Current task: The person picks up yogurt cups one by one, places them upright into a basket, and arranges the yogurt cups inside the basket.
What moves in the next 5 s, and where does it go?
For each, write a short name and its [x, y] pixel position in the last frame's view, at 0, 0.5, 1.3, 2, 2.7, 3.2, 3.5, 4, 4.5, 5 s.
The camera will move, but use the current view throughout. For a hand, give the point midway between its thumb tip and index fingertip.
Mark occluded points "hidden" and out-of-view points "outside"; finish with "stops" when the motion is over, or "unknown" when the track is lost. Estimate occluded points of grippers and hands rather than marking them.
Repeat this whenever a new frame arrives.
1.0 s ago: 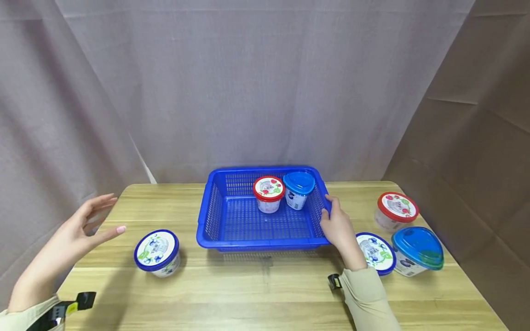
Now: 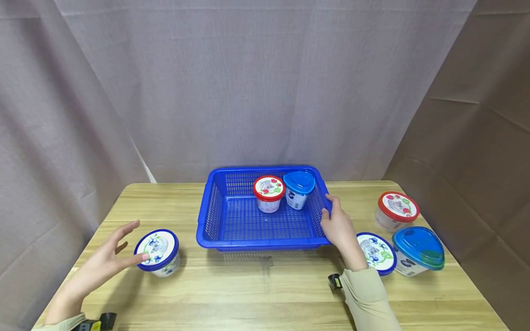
round blueberry yogurt cup with dark blue rim: [158, 253] [158, 253] [158, 253] [159, 252] [145, 232] [140, 216] [153, 207] [178, 175] [192, 159] [213, 152]
left hand: [154, 235] [161, 244] [163, 250] [166, 249] [153, 230] [145, 214] [161, 205] [184, 174] [199, 158] [218, 152]

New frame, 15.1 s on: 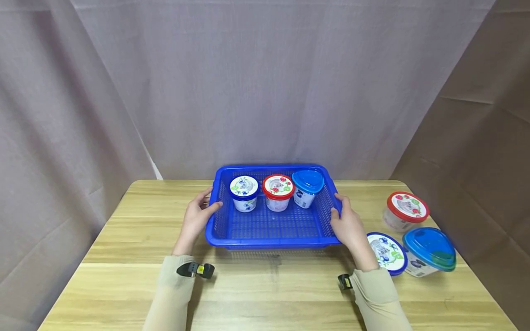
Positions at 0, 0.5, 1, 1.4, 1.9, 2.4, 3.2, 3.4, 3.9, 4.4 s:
right hand: [344, 199] [344, 199] [342, 199] [342, 199] [342, 199] [345, 198] [359, 199] [365, 201] [379, 211] [381, 222]

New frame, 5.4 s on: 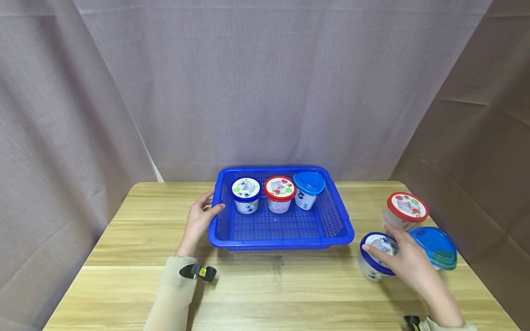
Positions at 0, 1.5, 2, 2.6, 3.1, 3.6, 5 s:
round blueberry yogurt cup with dark blue rim: [378, 256] [377, 254] [376, 254] [376, 257] [377, 258] [377, 259] [373, 245]
right hand: [383, 234] [384, 236] [385, 242] [382, 248] [382, 250] [383, 249] [392, 237]

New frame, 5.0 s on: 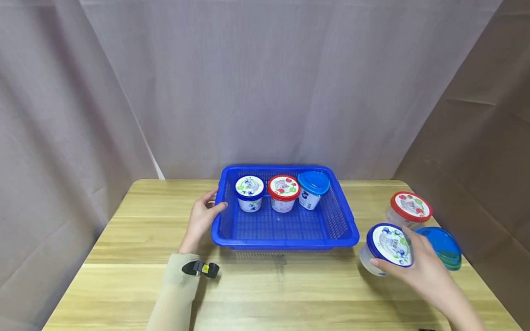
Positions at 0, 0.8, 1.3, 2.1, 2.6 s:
round blueberry yogurt cup with dark blue rim: [387, 248] [390, 231] [363, 215] [312, 212] [297, 212]
right hand: [398, 241] [398, 222] [371, 207] [319, 204] [304, 205]

